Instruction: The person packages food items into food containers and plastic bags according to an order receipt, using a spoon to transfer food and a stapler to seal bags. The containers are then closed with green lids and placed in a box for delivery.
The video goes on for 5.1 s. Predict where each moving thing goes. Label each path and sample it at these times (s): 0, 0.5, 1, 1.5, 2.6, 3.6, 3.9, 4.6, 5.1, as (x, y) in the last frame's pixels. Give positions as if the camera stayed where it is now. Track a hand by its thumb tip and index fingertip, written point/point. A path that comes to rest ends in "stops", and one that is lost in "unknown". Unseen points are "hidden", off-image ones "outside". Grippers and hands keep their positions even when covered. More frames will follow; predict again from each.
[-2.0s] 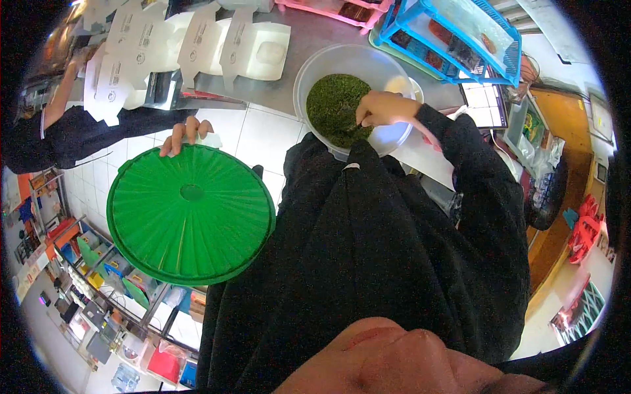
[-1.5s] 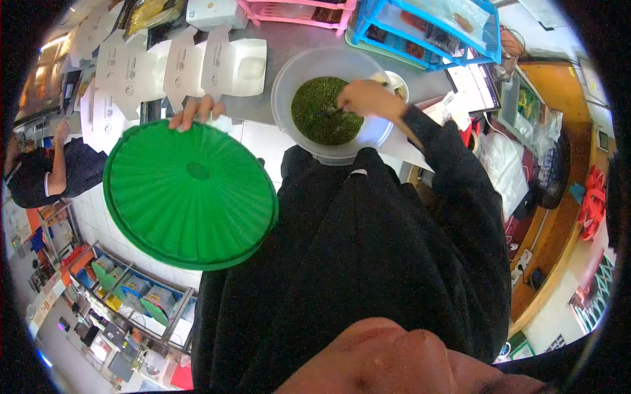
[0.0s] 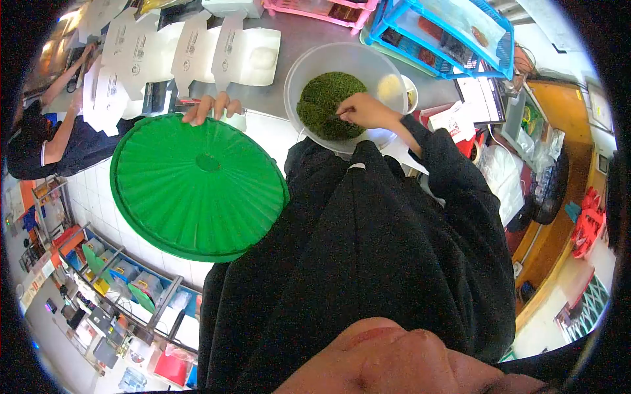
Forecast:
round green lid: (199, 187) (205, 173) (215, 159) (217, 160) (366, 104) (573, 311) stops
translucent tub of green flakes: (341, 98) (341, 98) (341, 98) (341, 98) (341, 98) (560, 301) (554, 297) stops
small metal spoon: (337, 115) (363, 108) (439, 88) (404, 90) hidden hidden hidden hidden hidden
paper order receipt: (235, 121) (244, 111) (256, 105) (255, 104) (284, 64) (468, 143) (493, 124) (513, 85) (517, 89)
clear and foil zip pouch: hidden hidden hidden hidden hidden hidden (548, 127) (524, 100) (525, 99)
left hand: (185, 123)/(183, 123) (193, 108)/(191, 104) (203, 97)/(204, 90) (202, 91)/(205, 87) (302, 79)/(298, 67) (483, 142)/(478, 112) (503, 129)/(498, 117) (517, 97)/(511, 91) (519, 99)/(512, 92)
right hand: (345, 117)/(340, 115) (374, 112)/(369, 105) (451, 111)/(449, 105) (417, 106)/(417, 97) (398, 99)/(399, 94) (557, 325)/(562, 326) (551, 327)/(550, 323) (521, 95)/(517, 98) (519, 95)/(513, 97)

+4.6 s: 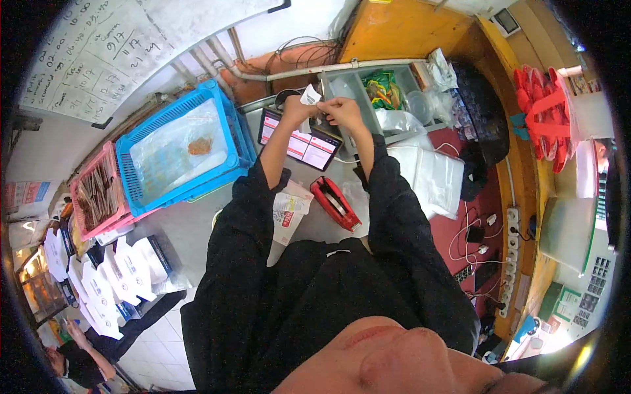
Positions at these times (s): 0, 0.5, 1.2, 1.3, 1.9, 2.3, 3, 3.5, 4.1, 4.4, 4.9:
clear and foil zip pouch: (320, 110) (321, 107) (333, 129) (328, 142) (225, 164) (154, 199) (218, 179) (346, 257) (339, 249) (287, 239) (183, 270)
white spatula with gray grip: hidden hidden hidden hidden hidden (298, 97) (418, 237) (413, 272) (397, 240) (374, 233) (249, 242)
left hand: (323, 107)/(316, 106) (326, 108)/(318, 106) (291, 115)/(338, 102) (286, 115)/(324, 93) (183, 154)/(199, 130) (130, 209)/(131, 184) (178, 191)/(189, 163) (336, 251)/(358, 215) (318, 270)/(325, 237) (260, 271)/(260, 236) (172, 289)/(170, 272)
right hand: (320, 104)/(324, 107) (323, 103)/(324, 109) (368, 141)/(365, 130) (367, 167)/(364, 161) (330, 81)/(332, 72) (296, 103)/(301, 95) (513, 277)/(521, 252) (438, 274)/(448, 271) (436, 232)/(433, 226) (425, 221)/(416, 214) (300, 227)/(290, 222)

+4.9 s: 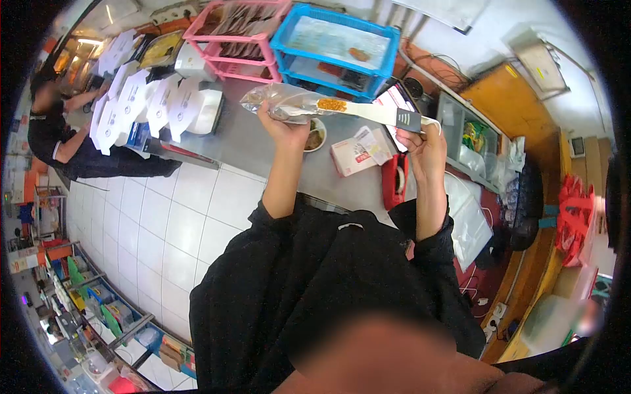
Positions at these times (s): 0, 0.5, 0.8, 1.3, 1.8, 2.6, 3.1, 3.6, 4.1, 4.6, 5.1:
paper order receipt: hidden hidden hidden hidden hidden (415, 117) (441, 128) (420, 125) (390, 121) (404, 120) (417, 133)
clear and foil zip pouch: (281, 102) (218, 115) (216, 112) (219, 117) (264, 125) (434, 151) (437, 155) (426, 168) (433, 95) (448, 96) (450, 97)
white spatula with gray grip: (377, 113) (336, 130) (324, 135) (317, 142) (436, 93) hidden hidden hidden hidden (440, 89) (440, 89)
left hand: (263, 100)/(279, 88) (190, 118)/(203, 103) (189, 111)/(201, 99) (191, 115)/(205, 103) (248, 112)/(265, 104) (440, 122)/(420, 114) (457, 141)/(449, 129) (438, 144)/(429, 126) (382, 113)/(395, 85) (397, 111)/(417, 87) (412, 124)/(430, 102)
right hand: (424, 125)/(419, 119) (371, 136)/(371, 133) (348, 141)/(351, 141) (325, 156)/(328, 145) (450, 97)/(450, 101) (481, 141)/(480, 139) (476, 153)/(477, 151) (467, 151)/(467, 147) (467, 91)/(469, 95) (481, 92)/(481, 95) (482, 85)/(482, 85)

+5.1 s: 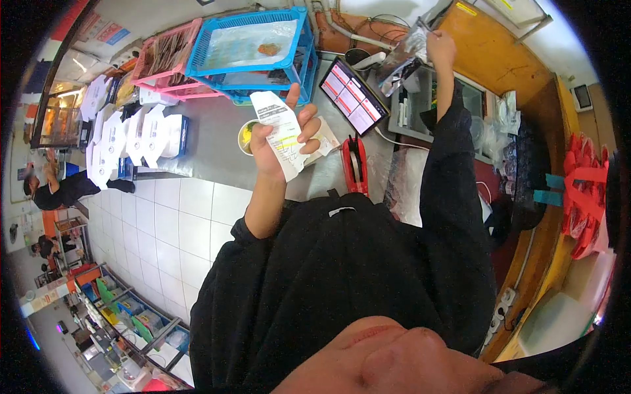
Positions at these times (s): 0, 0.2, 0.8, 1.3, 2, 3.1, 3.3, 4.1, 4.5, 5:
paper order receipt: (279, 134) (276, 133) (295, 130) (293, 115) (190, 129) (222, 115) (294, 112) (280, 122) stops
clear and foil zip pouch: (404, 59) (400, 65) (382, 70) stops
clear round bowl lid: (474, 130) (474, 130) (474, 130) (474, 130) hidden hidden hidden (478, 132) (480, 96) (236, 135)
left hand: (265, 127)/(297, 87) (261, 126)/(293, 86) (229, 109)/(306, 62) (234, 143)/(277, 65) (138, 180)/(155, 116) (155, 149)/(171, 109) (212, 138)/(212, 125) (213, 160)/(211, 158) (234, 166)/(231, 162) (241, 154)/(236, 147)
right hand: (432, 35)/(434, 35) (427, 42)/(431, 44) (399, 57)/(412, 44) (291, 167)/(287, 158) (168, 180)/(170, 170) (200, 140)/(206, 136) (273, 123)/(288, 123) (466, 116)/(473, 118) (490, 103)/(489, 94) (255, 114)/(253, 111)

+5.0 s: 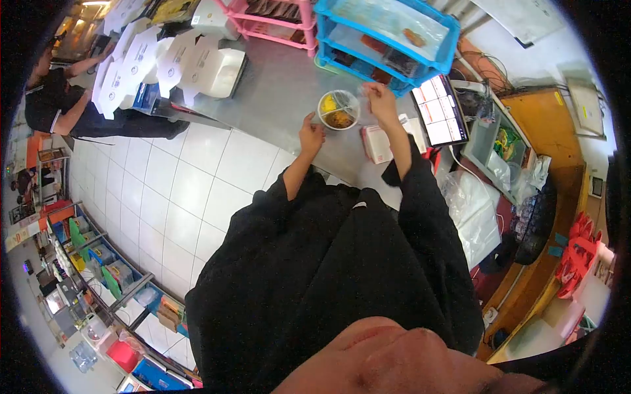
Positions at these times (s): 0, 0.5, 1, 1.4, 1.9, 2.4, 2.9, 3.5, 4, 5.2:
round divided food bowl: (338, 110) (322, 119) (310, 130) (306, 130) (362, 208) (413, 221) (416, 229) (419, 236) (411, 249) (340, 134)
clear round bowl lid: (345, 104) (318, 116) (306, 125) (304, 126) (364, 210) (416, 224) (421, 232) (423, 240) (415, 251) (342, 133)
left hand: (321, 122)/(313, 112) (299, 113)/(304, 113) (301, 109)/(299, 116) (290, 113)/(293, 119) (349, 199)/(354, 196) (403, 216)/(404, 213) (406, 219)/(404, 221) (431, 215)/(431, 215) (419, 229)/(418, 235) (353, 99)/(349, 94)
right hand: (367, 90)/(363, 86) (339, 109)/(337, 101) (327, 111)/(330, 117) (324, 111)/(318, 117) (432, 189)/(431, 188) (422, 245)/(424, 244) (413, 246)/(424, 237) (422, 247)/(423, 234) (419, 256)/(423, 246) (419, 195)/(419, 192)

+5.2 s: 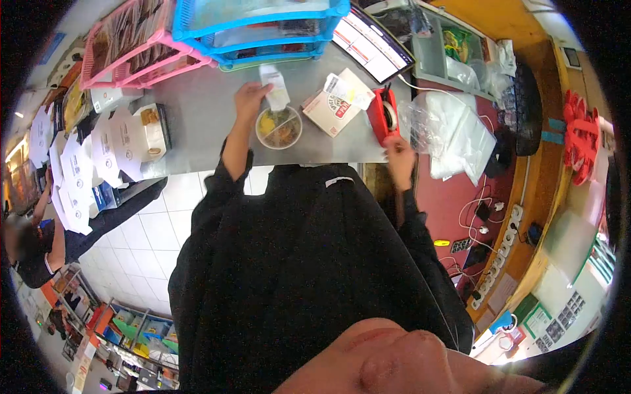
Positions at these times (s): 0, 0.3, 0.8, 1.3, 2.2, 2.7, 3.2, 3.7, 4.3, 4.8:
paper order receipt: (274, 87) (288, 134) (272, 133) (272, 129) (281, 127) stops
translucent plastic bag: hidden hidden hidden hidden hidden (455, 133) (455, 133) (454, 138) (480, 184) (468, 151)
left hand: (272, 87)/(267, 83) (289, 135)/(289, 124) (280, 141)/(275, 123) (282, 148)/(267, 118) (286, 148)/(272, 115) (295, 141)/(275, 113) (438, 162)/(443, 157) (421, 149)/(424, 145) (468, 160)/(470, 155) (422, 101)/(444, 110)
right hand: (389, 144)/(387, 140) (399, 125)/(397, 127) (403, 155)/(406, 157) (282, 147)/(286, 144) (289, 118)/(287, 113) (411, 135)/(414, 129) (476, 147)/(477, 142) (469, 155)/(473, 155) (534, 186)/(532, 182) (515, 177)/(514, 179)

